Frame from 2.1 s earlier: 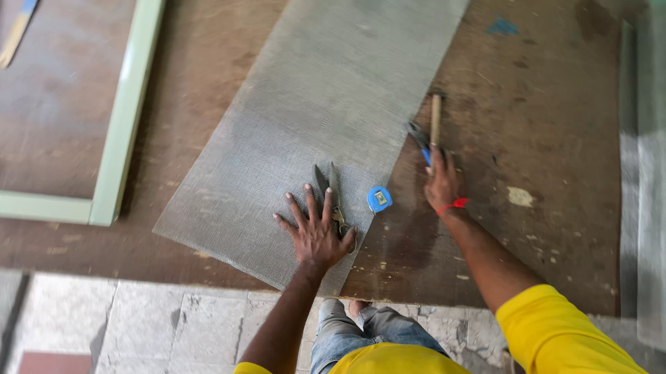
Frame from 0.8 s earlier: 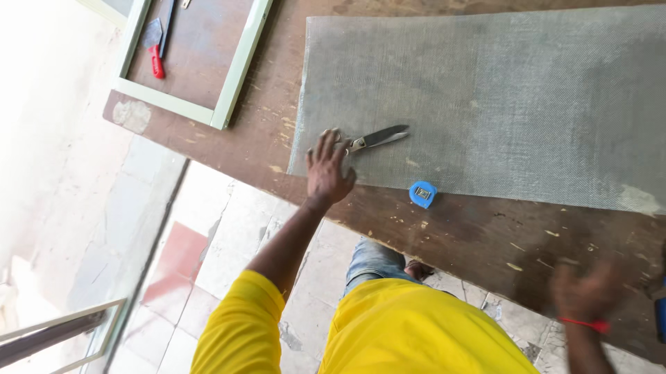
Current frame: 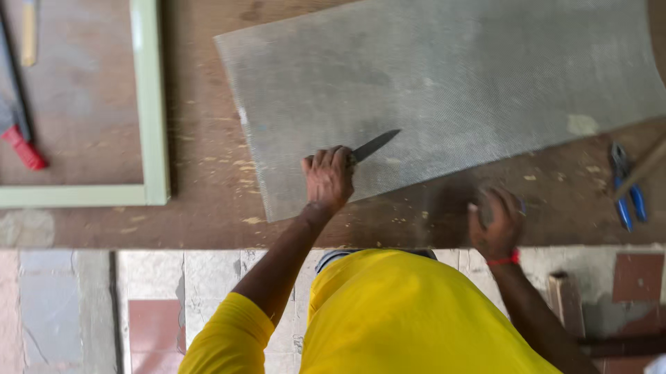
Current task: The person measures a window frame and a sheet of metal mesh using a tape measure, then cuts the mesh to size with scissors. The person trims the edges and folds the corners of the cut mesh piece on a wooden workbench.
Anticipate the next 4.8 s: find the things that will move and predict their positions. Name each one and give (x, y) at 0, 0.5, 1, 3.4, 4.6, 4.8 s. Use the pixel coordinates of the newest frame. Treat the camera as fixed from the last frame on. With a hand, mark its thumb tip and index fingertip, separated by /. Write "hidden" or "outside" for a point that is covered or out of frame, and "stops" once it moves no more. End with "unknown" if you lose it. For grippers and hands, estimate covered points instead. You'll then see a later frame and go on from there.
metal mesh sheet: (437, 93) (437, 93) (423, 97) (486, 67) (420, 64) (421, 73)
brass-handled scissors: (359, 155) (591, 215) (642, 179) stops
blue tape measure: (487, 208) (539, 222) (539, 222) (539, 222) outside outside
left hand: (360, 165)/(356, 152) (326, 113)/(287, 87) (260, 47)/(252, 40) (311, 164)/(346, 134) (418, 141)/(400, 96) (415, 145)/(396, 102)
right hand: (474, 207)/(481, 192) (594, 198)/(593, 199) (530, 165)/(523, 165) outside (611, 186)/(643, 172) (647, 179)/outside

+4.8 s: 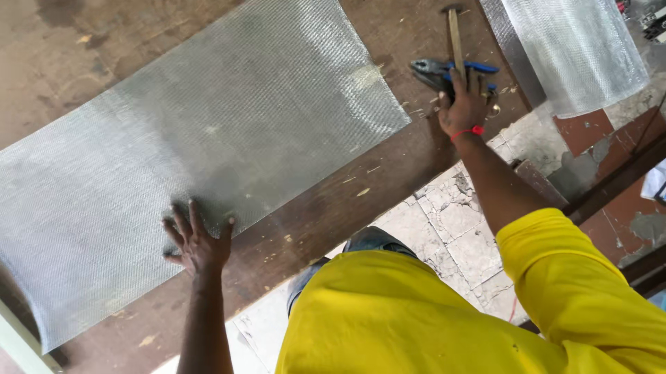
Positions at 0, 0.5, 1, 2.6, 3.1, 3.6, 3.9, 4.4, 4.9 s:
metal mesh sheet: (193, 161) (184, 170) (212, 154) (234, 186) stops
blue tape measure: (444, 115) (456, 101) (473, 121) (267, 319) outside outside outside (124, 307) (142, 304)
left hand: (235, 221)/(191, 201) (229, 243)/(185, 229) (245, 244)/(220, 231) (149, 360)/(153, 352) outside outside/(113, 351) (127, 360)/(130, 339) (117, 310)/(100, 284) (123, 309)/(111, 283)
right hand: (440, 97)/(452, 71) (425, 119)/(439, 94) (437, 128)/(438, 119) (264, 317)/(266, 310) outside (90, 273)/(99, 277) (88, 253)/(96, 257) (173, 269)/(179, 274) (178, 277)/(179, 281)

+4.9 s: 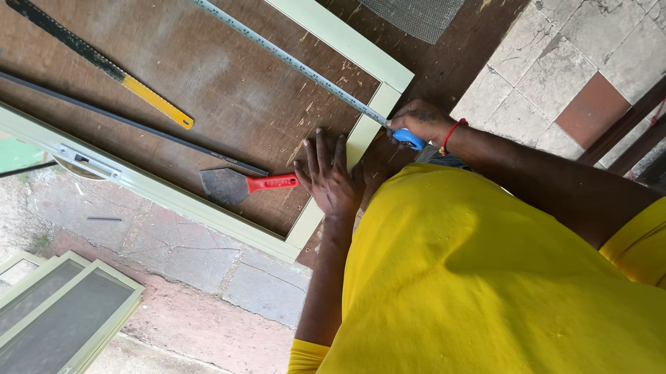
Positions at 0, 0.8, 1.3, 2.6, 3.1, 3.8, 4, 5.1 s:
blue tape measure: (407, 138) (428, 146) (468, 116) outside outside outside outside outside
left hand: (361, 161)/(341, 135) (377, 143)/(355, 123) (422, 129)/(413, 136) (335, 137)/(344, 130) (308, 196)/(314, 193) (275, 227)/(274, 218) stops
right hand: (390, 125)/(388, 132) (412, 134)/(416, 140) (453, 126)/(459, 125) (431, 18)/(432, 6) outside outside outside outside

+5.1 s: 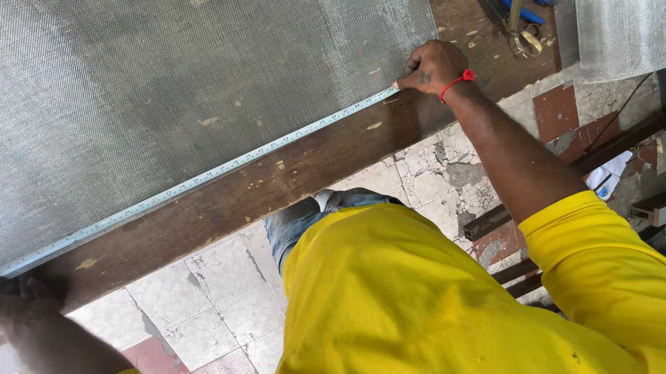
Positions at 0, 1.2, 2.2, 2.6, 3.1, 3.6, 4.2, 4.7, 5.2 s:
metal mesh sheet: (187, 88) (187, 88) (187, 88) (143, 101) (147, 110) (148, 108) (145, 100) (158, 67) (157, 67)
brass-handled scissors: (514, 27) (514, 27) (514, 27) (514, 27) (514, 27) (514, 27) (514, 27) (514, 27) (457, 52)
blue tape measure: (414, 75) (358, 94) (350, 98) (349, 103) (346, 97) (345, 113) (353, 124) (439, 72) (427, 23)
left hand: outside (343, 103)/(329, 106) (326, 105)/(320, 113) (327, 104)/(321, 116) (323, 103)/(318, 112) (323, 102)/(318, 109) (323, 101)/(316, 109) (323, 107)/(318, 117) (323, 106)/(317, 116)
right hand: (398, 87)/(413, 76) (357, 96)/(369, 84) (340, 103)/(350, 89) (342, 103)/(353, 91) (337, 103)/(349, 88) (326, 128)/(337, 111) (328, 132)/(344, 124) (415, 78)/(416, 68) (458, 79)/(462, 52)

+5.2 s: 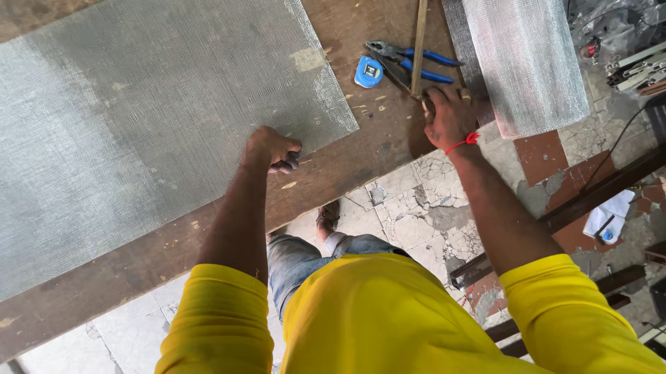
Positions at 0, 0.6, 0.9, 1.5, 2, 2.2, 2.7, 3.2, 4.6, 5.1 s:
metal mesh sheet: (151, 114) (141, 145) (150, 148) (167, 146) (162, 155) stops
brass-handled scissors: (414, 95) (401, 115) (404, 119) (373, 188) (338, 194) (336, 196) (331, 197) (333, 197) (327, 200) (320, 200)
left hand: (300, 145)/(295, 154) (301, 141)/(296, 149) (304, 142)/(300, 150) (308, 143)/(303, 152) (309, 143)/(305, 151) (312, 142)/(307, 150) (311, 141)/(307, 149) (313, 142)/(307, 150) (312, 150)/(309, 159) (302, 142)/(309, 149)
right hand: (428, 116)/(429, 92) (408, 140)/(421, 134) (413, 145)/(421, 147) (411, 197)/(384, 215) (382, 202)/(352, 219) (380, 202)/(349, 223) (374, 206)/(347, 224) (369, 206)/(347, 222) (345, 216)/(348, 224) (345, 216)/(350, 227)

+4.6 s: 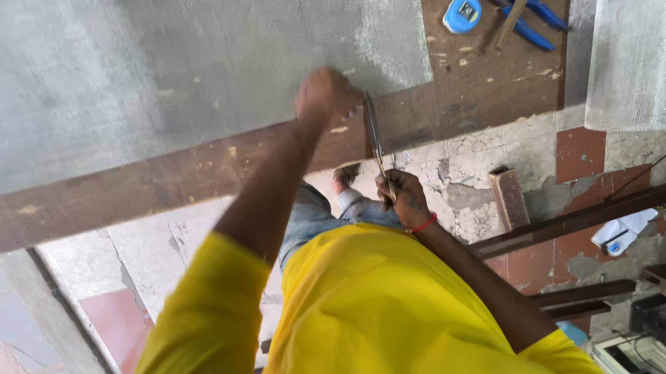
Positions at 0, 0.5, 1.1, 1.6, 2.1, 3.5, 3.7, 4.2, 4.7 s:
brass-handled scissors: (379, 156) (379, 155) (373, 119) (373, 119) (369, 127) (394, 174) (414, 169) (387, 151) (364, 97)
left hand: (360, 96)/(354, 105) (350, 85)/(355, 95) (358, 103)/(361, 113) (358, 103)/(361, 112) (356, 108)/(359, 118) (348, 111)/(350, 117) (347, 109)/(349, 118) (344, 118)/(353, 118) (346, 128)/(352, 128)
right hand: (378, 177)/(378, 186) (380, 177)/(382, 190) (377, 144)/(373, 168) (375, 149)/(373, 169) (371, 150)/(372, 170) (405, 194)/(397, 204) (428, 196)/(412, 201) (403, 160)/(383, 180) (377, 106)/(362, 121)

